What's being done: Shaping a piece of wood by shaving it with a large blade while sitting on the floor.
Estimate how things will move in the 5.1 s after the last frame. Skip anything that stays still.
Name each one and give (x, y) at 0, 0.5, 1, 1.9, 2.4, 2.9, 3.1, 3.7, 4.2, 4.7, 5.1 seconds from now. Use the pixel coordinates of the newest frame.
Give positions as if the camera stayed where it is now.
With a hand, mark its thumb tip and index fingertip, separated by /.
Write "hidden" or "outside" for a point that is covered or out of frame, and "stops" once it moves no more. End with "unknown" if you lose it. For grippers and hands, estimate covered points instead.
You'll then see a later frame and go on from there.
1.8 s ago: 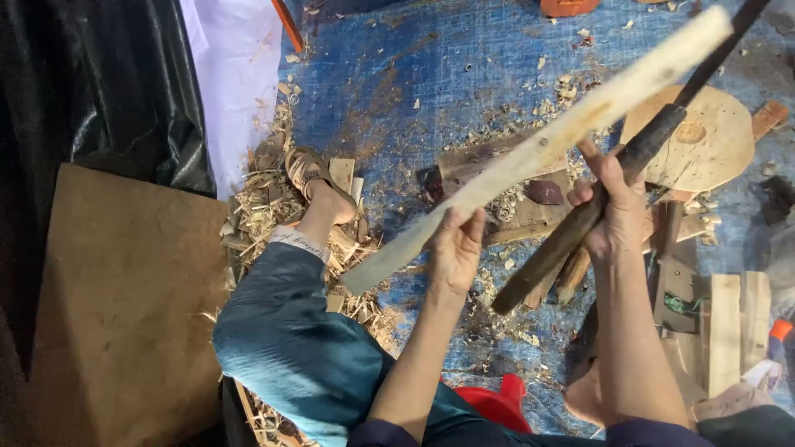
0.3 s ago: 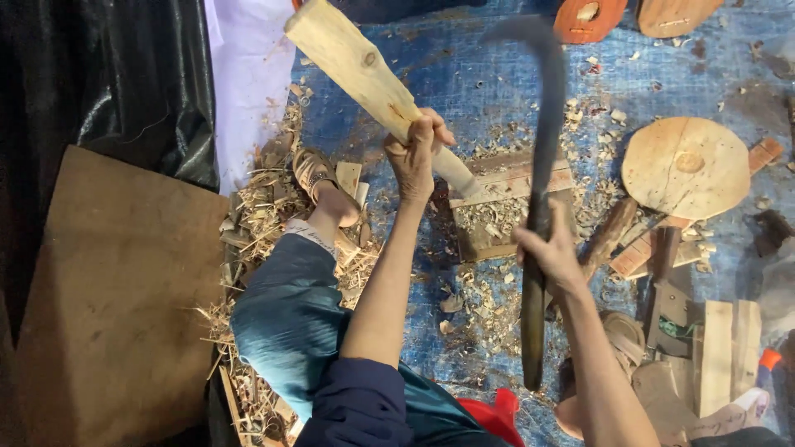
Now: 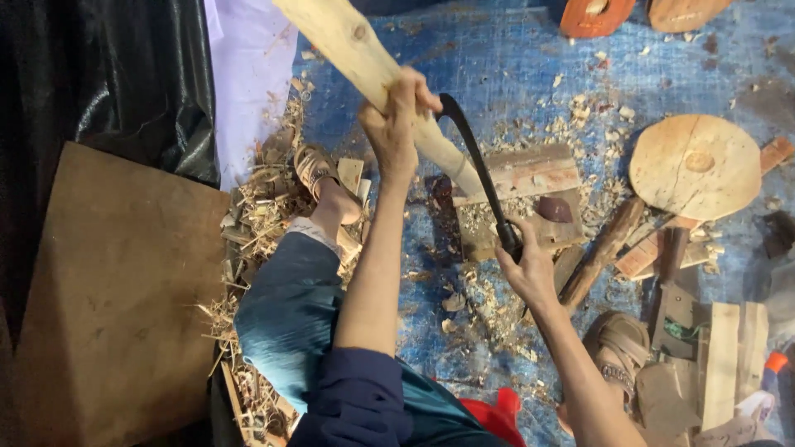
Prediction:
long pale piece of wood: (390, 94) (411, 89) (406, 95) (409, 98) (416, 104) (407, 99) (402, 95) (399, 108) (392, 100) (409, 100) (410, 99)
long-handled hooked blade: (507, 233) (498, 228) (501, 244) (504, 250) (510, 240) (514, 237) (506, 251) (501, 240) (501, 238) (493, 244) (496, 245)
left hand: (411, 81)/(428, 90) (428, 74)/(441, 89) (426, 81)/(439, 103) (429, 90)/(442, 102) (440, 97)/(451, 118) (426, 86)/(440, 104) (421, 86)/(434, 95) (416, 94)/(432, 103) (409, 84)/(426, 104) (426, 92)/(439, 98) (425, 89)/(447, 98)
right hand: (499, 247)/(510, 215) (493, 242)/(498, 212) (501, 262)/(503, 229) (503, 266)/(506, 235) (509, 264)/(517, 227) (511, 256)/(515, 223) (505, 270)/(510, 237) (501, 264)/(507, 226) (499, 262)/(508, 224) (491, 257)/(497, 224) (496, 263)/(501, 229)

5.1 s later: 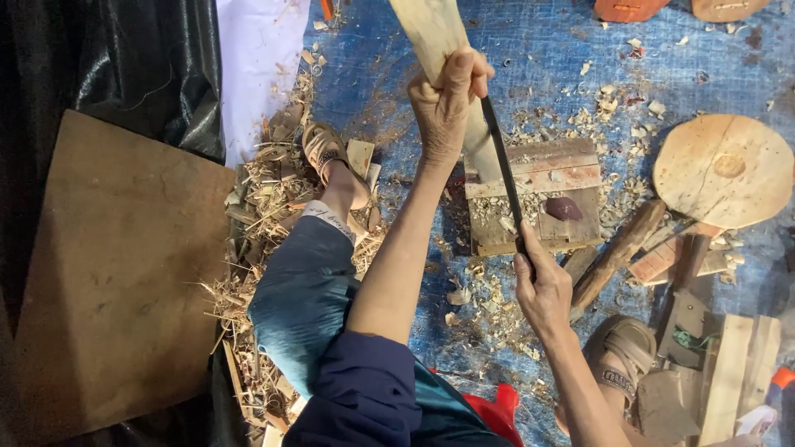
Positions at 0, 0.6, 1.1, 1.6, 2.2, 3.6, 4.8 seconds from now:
left hand: (469, 64)/(490, 76) (469, 69)/(487, 91) (474, 65)/(487, 97) (480, 75)/(493, 95) (476, 77)/(489, 99) (469, 67)/(486, 87) (459, 57)/(477, 82)
right hand: (518, 257)/(528, 222) (512, 264)/(521, 230) (520, 264)/(528, 230) (523, 260)/(534, 224) (527, 256)/(544, 223) (525, 267)/(534, 233) (509, 261)/(518, 227)

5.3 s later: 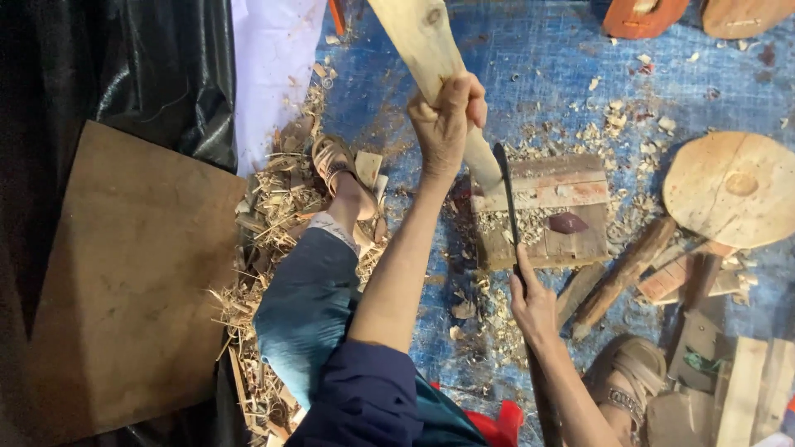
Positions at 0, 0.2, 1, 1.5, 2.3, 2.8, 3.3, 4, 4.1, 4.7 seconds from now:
long pale piece of wood: (445, 89) (441, 85) (441, 88) (424, 87) (446, 88) (442, 104) (446, 102) (445, 101) (444, 101) (437, 102)
long-handled hooked blade: (518, 261) (510, 251) (516, 254) (507, 254) (516, 268) (515, 256) (517, 264) (522, 239) (512, 250) (516, 260)
left hand: (467, 82)/(482, 100) (458, 69)/(477, 93) (450, 67)/(470, 86) (432, 69)/(455, 87) (465, 76)/(481, 91) (469, 97)/(475, 106) (473, 97)/(479, 104) (470, 98)/(476, 102) (474, 101)/(479, 107) (466, 105)/(473, 111)
right hand: (515, 280)/(523, 247) (505, 269)/(514, 235) (509, 266)/(520, 231) (501, 264)/(513, 232) (505, 288)/(522, 243) (508, 270)/(520, 234) (512, 281)/(524, 234) (513, 259)/(535, 225) (503, 265)/(518, 226) (512, 282)/(521, 236)

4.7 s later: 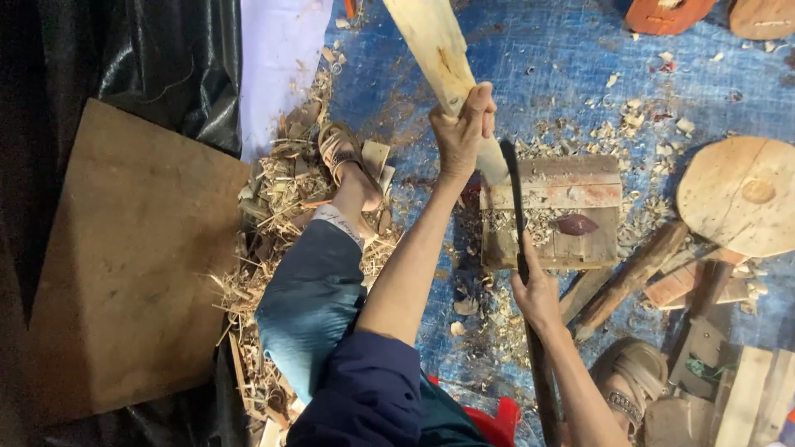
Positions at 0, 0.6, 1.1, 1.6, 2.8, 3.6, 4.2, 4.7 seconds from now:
long pale piece of wood: (455, 89) (435, 94) (445, 95) (449, 96) (449, 91) (453, 92) (407, 86) (420, 77)
left hand: (486, 94)/(492, 101) (470, 94)/(482, 120) (485, 94)/(488, 122) (492, 102)/(495, 129) (499, 109)/(498, 132) (504, 120)/(500, 136) (426, 69)/(427, 86) (431, 53)/(432, 64)
right hand: (518, 277)/(530, 231) (513, 266)/(520, 225) (516, 272)/(523, 230) (516, 269)/(525, 227) (523, 264)/(530, 222) (517, 265)/(522, 220) (512, 261)/(524, 225) (519, 257)/(536, 222)

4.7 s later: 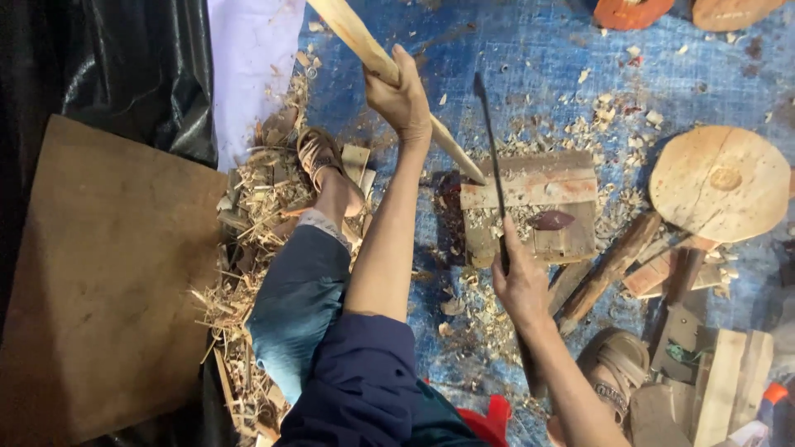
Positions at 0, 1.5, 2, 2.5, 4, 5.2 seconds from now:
long pale piece of wood: (390, 75) (375, 69) (380, 65) (375, 61) (439, 43) (429, 41)
left hand: (399, 50)/(402, 61) (384, 49)/(377, 49) (390, 45)/(385, 50) (387, 39)/(381, 42) outside outside
right hand: (498, 251)/(512, 215) (504, 257)/(513, 217) (494, 251)/(501, 218) (493, 261)/(504, 220) (488, 243)/(509, 200) (487, 259)/(508, 211)

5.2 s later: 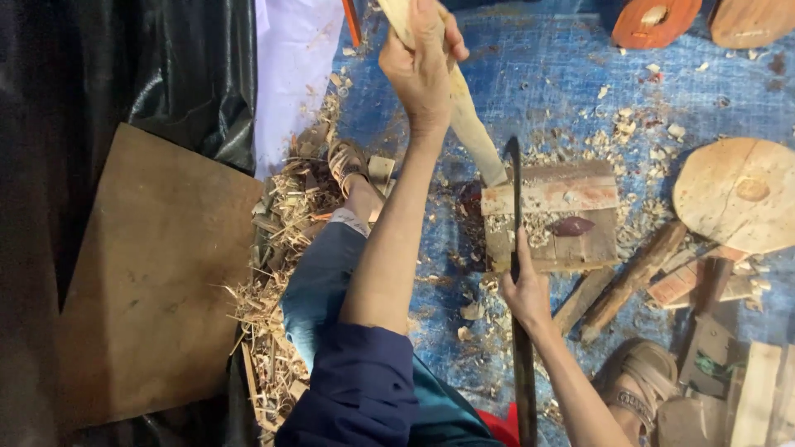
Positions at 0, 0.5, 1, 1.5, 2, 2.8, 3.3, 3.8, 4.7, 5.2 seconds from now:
long pale piece of wood: (445, 72) (418, 93) (408, 113) (396, 122) (398, 114) stops
long-handled hooked blade: (518, 261) (503, 251) (487, 245) (483, 246) (490, 242) (508, 237) (506, 239) (496, 248) (488, 253) (501, 259)
left hand: (427, 12)/(449, 25) (428, 71)/(446, 79) (395, 75)/(426, 107) (367, 84)/(400, 110) (391, 73)/(407, 105) (404, 74)/(416, 93) (412, 78)/(422, 91) (416, 73)/(422, 76) (411, 75)/(416, 90) (410, 77)/(415, 87)
right hand: (507, 273)/(526, 227) (498, 269)/(512, 221) (487, 266)/(489, 221) (483, 264)/(476, 224) (489, 260)/(496, 222) (498, 259)/(517, 214) (494, 257)/(514, 213) (491, 269)/(504, 218) (484, 269)/(496, 224) (488, 274)/(505, 220)

